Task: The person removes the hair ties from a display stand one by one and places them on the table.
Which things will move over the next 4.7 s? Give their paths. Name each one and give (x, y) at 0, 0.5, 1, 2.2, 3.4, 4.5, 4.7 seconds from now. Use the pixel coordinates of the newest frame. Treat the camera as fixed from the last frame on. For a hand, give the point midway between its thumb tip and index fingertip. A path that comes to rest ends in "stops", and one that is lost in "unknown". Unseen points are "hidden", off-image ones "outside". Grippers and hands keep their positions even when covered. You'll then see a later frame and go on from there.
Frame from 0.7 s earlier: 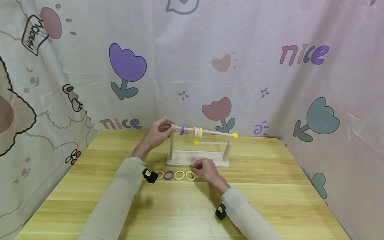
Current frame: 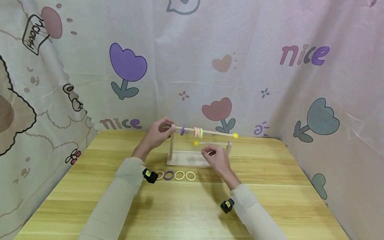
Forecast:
yellow hair tie: (202, 133) (202, 133) (201, 133) (209, 133) (223, 134) (232, 136) (233, 136)
right hand: (198, 153) (202, 139) (199, 136) (209, 135) (224, 137) (234, 138) (235, 138)

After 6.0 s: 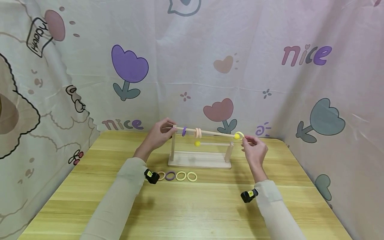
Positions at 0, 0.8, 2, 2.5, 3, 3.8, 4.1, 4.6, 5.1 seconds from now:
yellow hair tie: (239, 136) (242, 136) (217, 161) (210, 169) (204, 174) (203, 175) stops
right hand: (242, 137) (245, 138) (218, 159) (209, 166) (204, 172) stops

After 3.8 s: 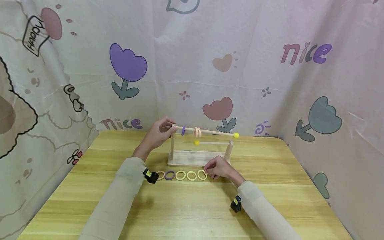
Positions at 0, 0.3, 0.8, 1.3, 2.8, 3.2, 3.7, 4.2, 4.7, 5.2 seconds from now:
peach hair tie: (199, 132) (199, 132) (199, 132) (199, 132) (199, 132) (199, 133) (200, 133) (206, 133) (213, 133) (218, 134)
right hand: (201, 173) (200, 173) (200, 173) (201, 172) (198, 137) (196, 136) (199, 135) (206, 135) (213, 135) (217, 136)

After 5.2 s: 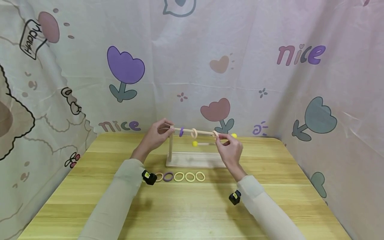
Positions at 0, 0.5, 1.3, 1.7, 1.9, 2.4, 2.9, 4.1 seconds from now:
peach hair tie: (215, 135) (219, 135) (229, 136) (232, 137) (233, 138) (234, 137) (236, 135) (230, 146)
right hand: (215, 136) (220, 137) (230, 139) (233, 139) (234, 140) (236, 139) (238, 137) (232, 148)

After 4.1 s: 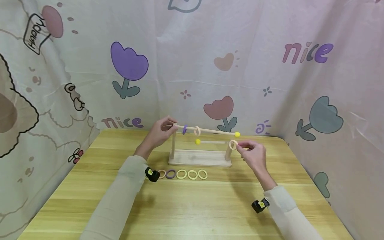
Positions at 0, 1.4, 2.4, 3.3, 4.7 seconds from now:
peach hair tie: (233, 145) (213, 172) (212, 173) stops
right hand: (235, 146) (213, 171) (213, 172) (210, 155) (199, 134)

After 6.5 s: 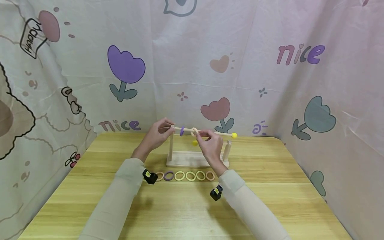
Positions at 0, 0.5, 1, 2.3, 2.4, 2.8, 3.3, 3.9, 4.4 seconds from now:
peach hair tie: (194, 132) (196, 133) (198, 133) (209, 133) (210, 133) (214, 134) (219, 134) (226, 136) (229, 136)
right hand: (194, 133) (196, 133) (198, 133) (209, 134) (211, 134) (215, 135) (221, 135) (228, 137) (231, 137)

